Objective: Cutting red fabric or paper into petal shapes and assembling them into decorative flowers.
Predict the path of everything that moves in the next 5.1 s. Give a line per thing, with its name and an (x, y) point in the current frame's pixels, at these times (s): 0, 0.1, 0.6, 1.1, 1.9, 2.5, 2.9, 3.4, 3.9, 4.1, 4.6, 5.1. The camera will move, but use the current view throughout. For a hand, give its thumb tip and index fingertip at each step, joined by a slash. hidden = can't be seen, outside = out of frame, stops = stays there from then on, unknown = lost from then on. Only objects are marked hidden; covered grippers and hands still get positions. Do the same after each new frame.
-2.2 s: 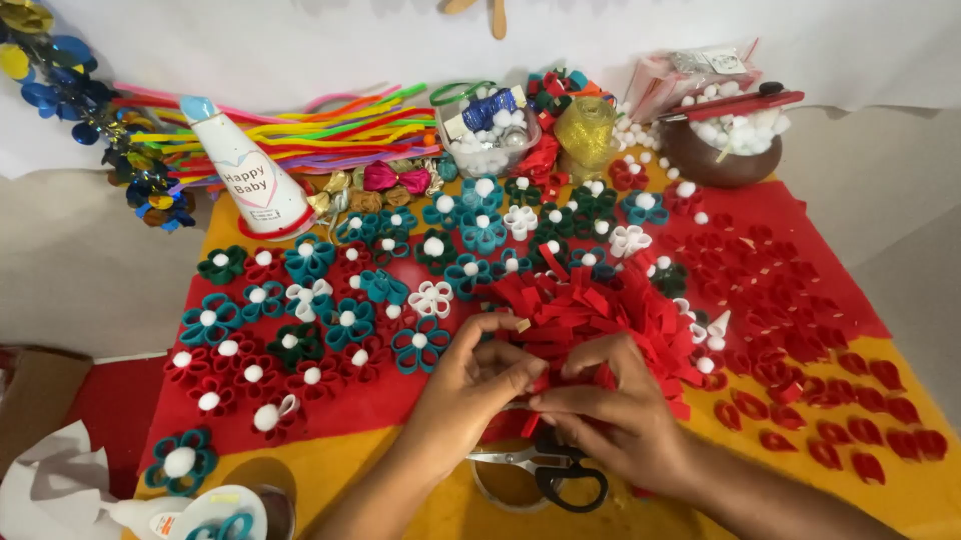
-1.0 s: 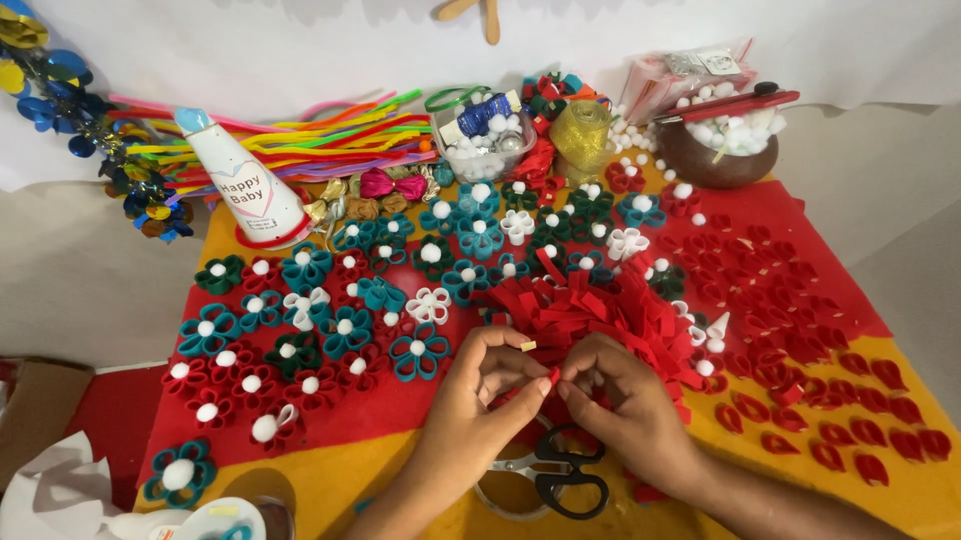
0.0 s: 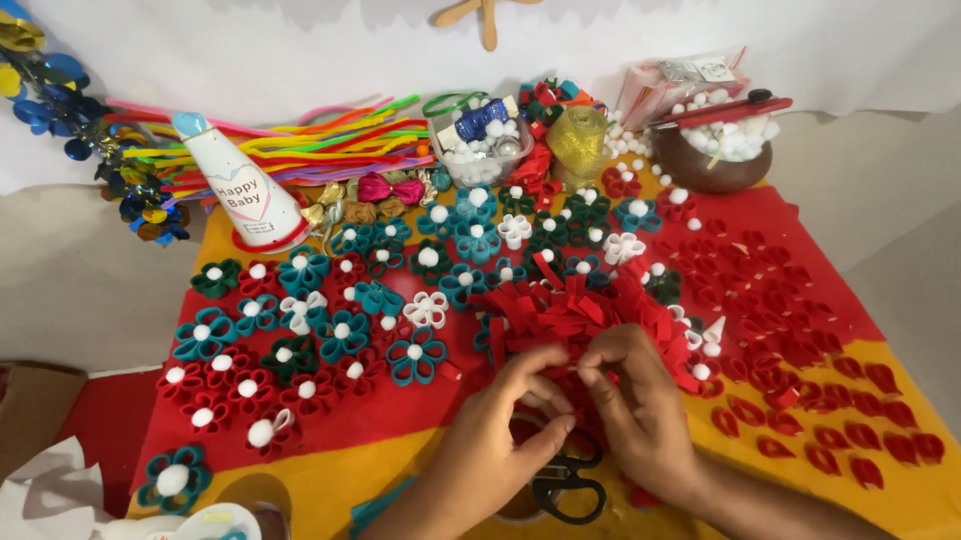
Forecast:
red felt petal strip: (565, 411) (553, 395) (547, 391) (549, 389) (543, 388) (535, 385) (537, 387) (537, 387) (540, 388) stops
small piece of yellow tape: (575, 364) (581, 365) (555, 346) (568, 347) (568, 348) (563, 394) (557, 391) (555, 390) (559, 387) stops
left hand: (566, 432)/(564, 354) (553, 416)/(537, 328) (542, 410)/(536, 334) (549, 408)/(542, 377) (547, 404)/(544, 384) (542, 401)/(539, 378) (544, 405)/(541, 381) (545, 404)/(542, 383) (546, 404)/(546, 389) stops
right hand: (588, 377)/(585, 365) (596, 373)/(594, 361) (561, 408)/(571, 346) (573, 404)/(584, 346) (572, 405)/(583, 347) (581, 393)/(576, 390) (575, 399)/(571, 389) (568, 399)/(570, 386) (566, 395)/(571, 379) (568, 400)/(578, 359) (572, 395)/(596, 378) (569, 396)/(571, 376)

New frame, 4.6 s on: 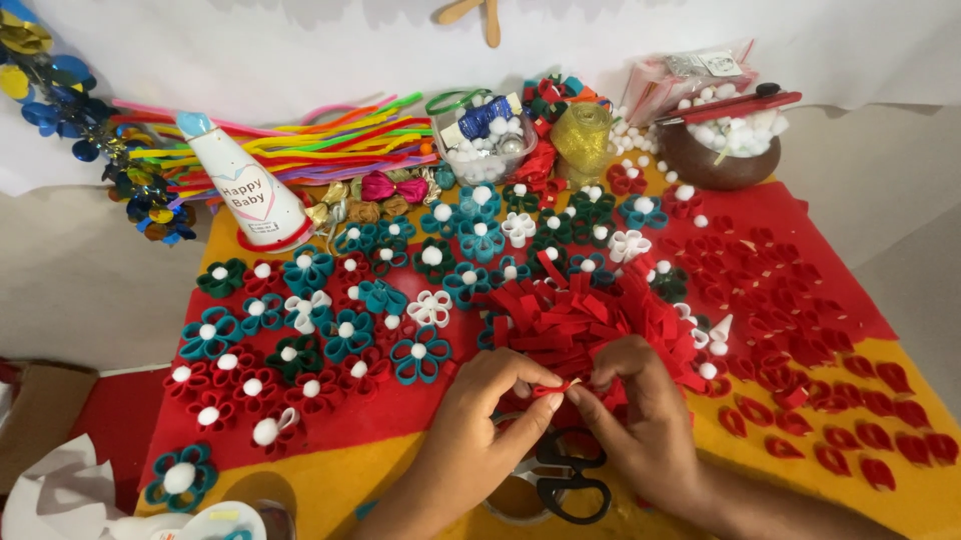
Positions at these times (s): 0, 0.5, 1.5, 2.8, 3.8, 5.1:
red felt petal strip: (550, 390) (549, 390) (548, 389) (562, 368) (556, 370) (618, 321)
left hand: (554, 407)/(553, 389) (555, 406)/(553, 388) (554, 404)/(548, 388) (536, 384)/(545, 355) (539, 386)/(533, 353) (506, 370)/(497, 339)
right hand: (576, 394)/(600, 377) (573, 395)/(575, 375) (569, 396)/(565, 378) (581, 391)/(588, 380) (574, 392)/(582, 377) (635, 337)/(627, 327)

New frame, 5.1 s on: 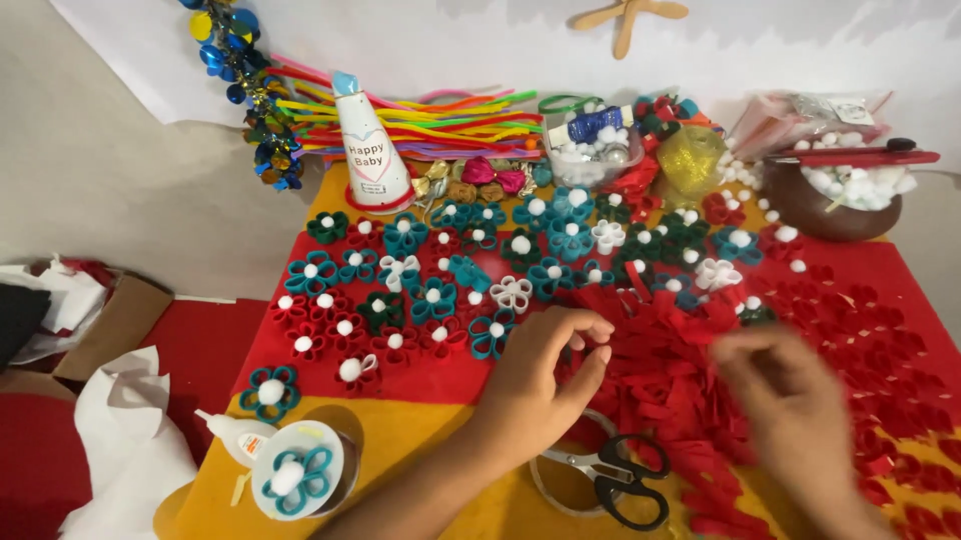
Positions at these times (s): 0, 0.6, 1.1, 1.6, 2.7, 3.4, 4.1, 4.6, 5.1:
black-handled scissors: (598, 468) (598, 468) (598, 468) (598, 468) (735, 336) (737, 367) (683, 420) stops
roll of yellow tape: (575, 462) (575, 462) (575, 462) (575, 462) (586, 469) (597, 386) (594, 402) stops
red felt petal strip: (709, 345) (844, 391) (876, 425) hidden hidden hidden hidden hidden hidden
left hand: (603, 360)/(604, 328) (600, 358)/(599, 330) (600, 361)/(606, 333) (596, 363)/(604, 344) (578, 535)/(629, 447) (593, 417)/(621, 338) (604, 428)/(636, 346) (602, 421)/(637, 341) (600, 417)/(638, 341)
right hand: (725, 364)/(718, 353) (864, 399)/(860, 401) (892, 415)/(887, 415) (796, 456)/(793, 442) (762, 347)/(699, 364) (765, 407)/(683, 380) (682, 455)/(661, 437) (677, 444)/(665, 434) (681, 445)/(666, 428)

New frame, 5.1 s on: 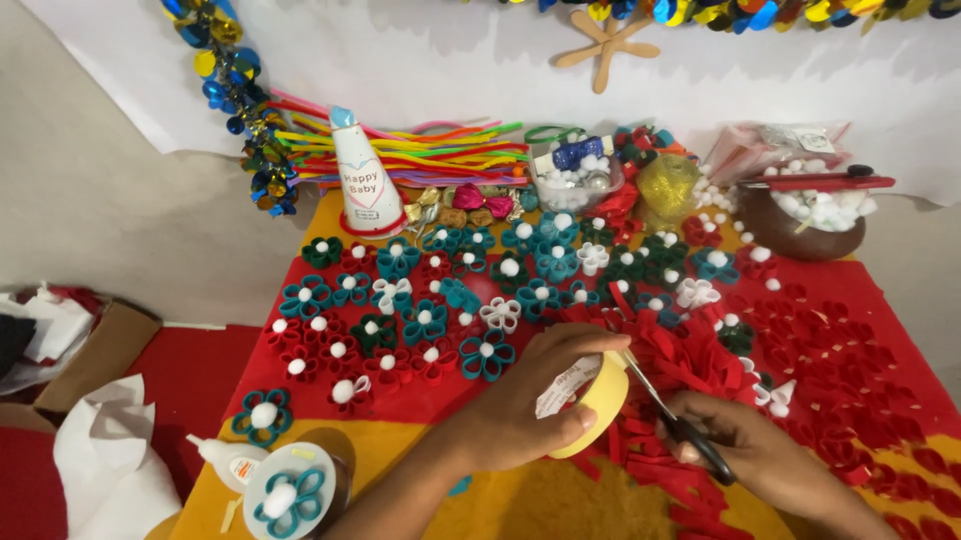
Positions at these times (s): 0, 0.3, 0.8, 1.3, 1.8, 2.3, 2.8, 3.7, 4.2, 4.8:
black-handled scissors: (670, 418) (672, 416) (677, 419) (673, 418) (680, 444) (707, 456) (704, 458) (699, 475) (700, 478) (712, 441)
roll of yellow tape: (581, 402) (586, 401) (589, 402) (585, 400) (573, 379) (563, 430) (560, 443) (555, 467) stops
small piece of yellow tape: hidden hidden hidden hidden hidden hidden hidden hidden (617, 466) (649, 382)
left hand: (590, 418)/(622, 346) (588, 416)/(621, 344) (590, 420)/(628, 346) (593, 415)/(628, 344) (586, 393)/(610, 326) (563, 444)/(613, 391) (565, 456)/(614, 411) (565, 481)/(613, 446) (563, 482)/(612, 454) (560, 501)/(620, 425)
right hand: (669, 449)/(655, 435) (666, 450)/(654, 434) (665, 450)/(655, 442) (665, 447)/(657, 441) (674, 483)/(671, 476) (707, 492)/(745, 489) (708, 492)/(743, 490) (724, 494)/(731, 502) (730, 499)/(731, 507) (732, 478)/(670, 456)

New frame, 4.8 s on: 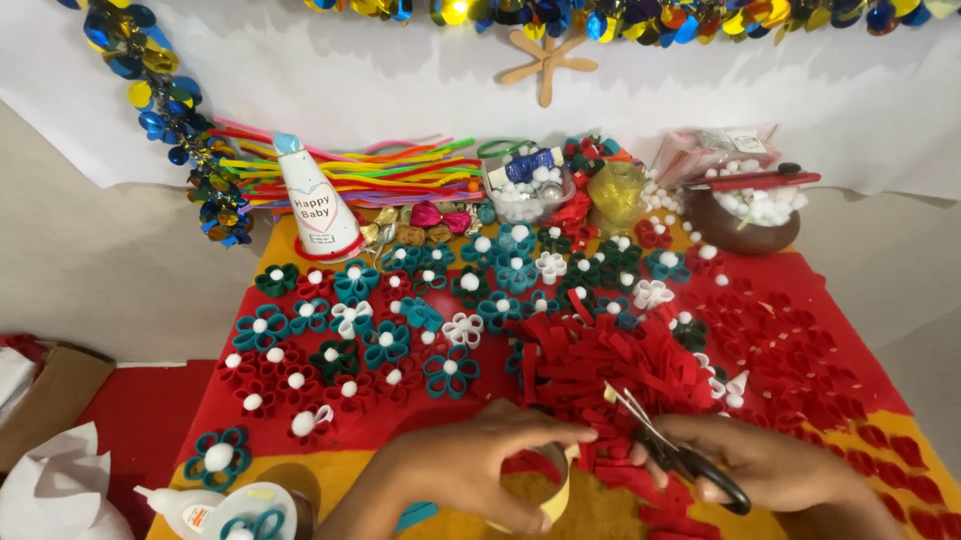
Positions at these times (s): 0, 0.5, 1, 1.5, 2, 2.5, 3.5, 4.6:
black-handled scissors: (671, 449) (631, 413) (621, 415) (618, 489) (614, 479) stops
small piece of yellow tape: (611, 393) (581, 366) (547, 380) (516, 324) (522, 329) (547, 347) (561, 377) (570, 373)
red felt petal strip: hidden hidden hidden hidden hidden (585, 377) (573, 402) (577, 402)
left hand: (530, 524)/(585, 439) (557, 433)/(556, 410) (541, 390)/(537, 391) (517, 367)/(517, 330) (521, 370)/(522, 333) (551, 399)/(549, 349) (567, 419)/(558, 377) (573, 417)/(566, 373)
right hand: (692, 484)/(637, 464) (638, 454)/(617, 425) (648, 457)/(622, 419) (655, 516)/(655, 483) (579, 400)/(575, 363) (604, 399)/(592, 387) (597, 413)/(584, 396) (595, 414)/(583, 405)

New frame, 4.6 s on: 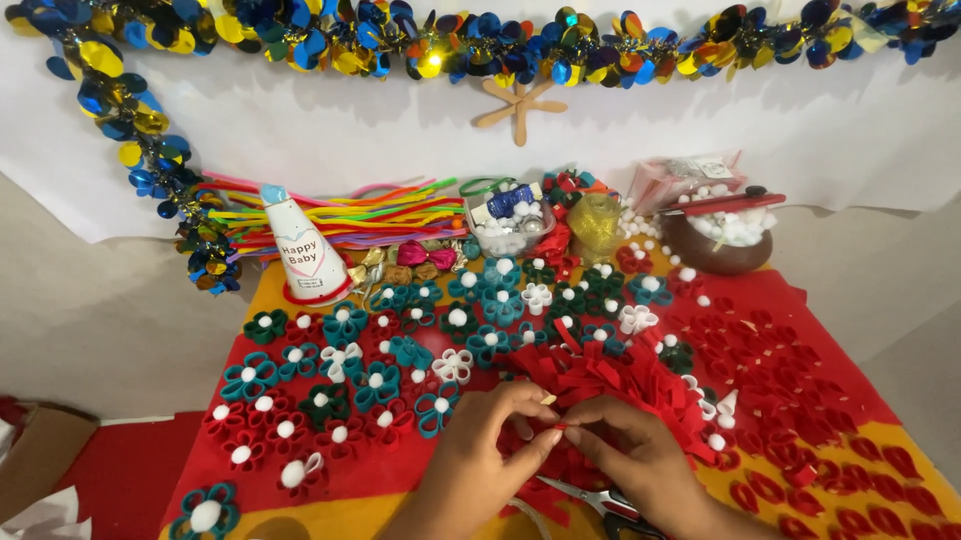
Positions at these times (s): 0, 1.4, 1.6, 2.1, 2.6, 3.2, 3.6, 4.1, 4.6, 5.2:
small piece of yellow tape: (548, 399) (578, 394) (569, 399) (592, 401) (591, 407) (590, 408) (583, 434) stops
red felt petal strip: (559, 428) (559, 433) (562, 437) (576, 446) (569, 436) (570, 440) (558, 430) (561, 433) (562, 435) (569, 437)
left hand: (554, 443)/(544, 399) (548, 450)/(556, 384) (552, 449)/(561, 397) (568, 471)/(556, 430) (562, 455)/(560, 438) (565, 464)/(564, 441) (557, 446)/(556, 424) (558, 452)/(557, 432) (563, 455)/(559, 437) (567, 456)/(567, 443)
right hand: (578, 438)/(567, 430) (587, 445)/(590, 397) (576, 455)/(582, 401) (589, 446)/(607, 399) (588, 447)/(604, 406) (588, 453)/(600, 405) (602, 444)/(592, 436) (594, 443)/(587, 436) (582, 449)/(585, 436) (581, 447)/(591, 431)

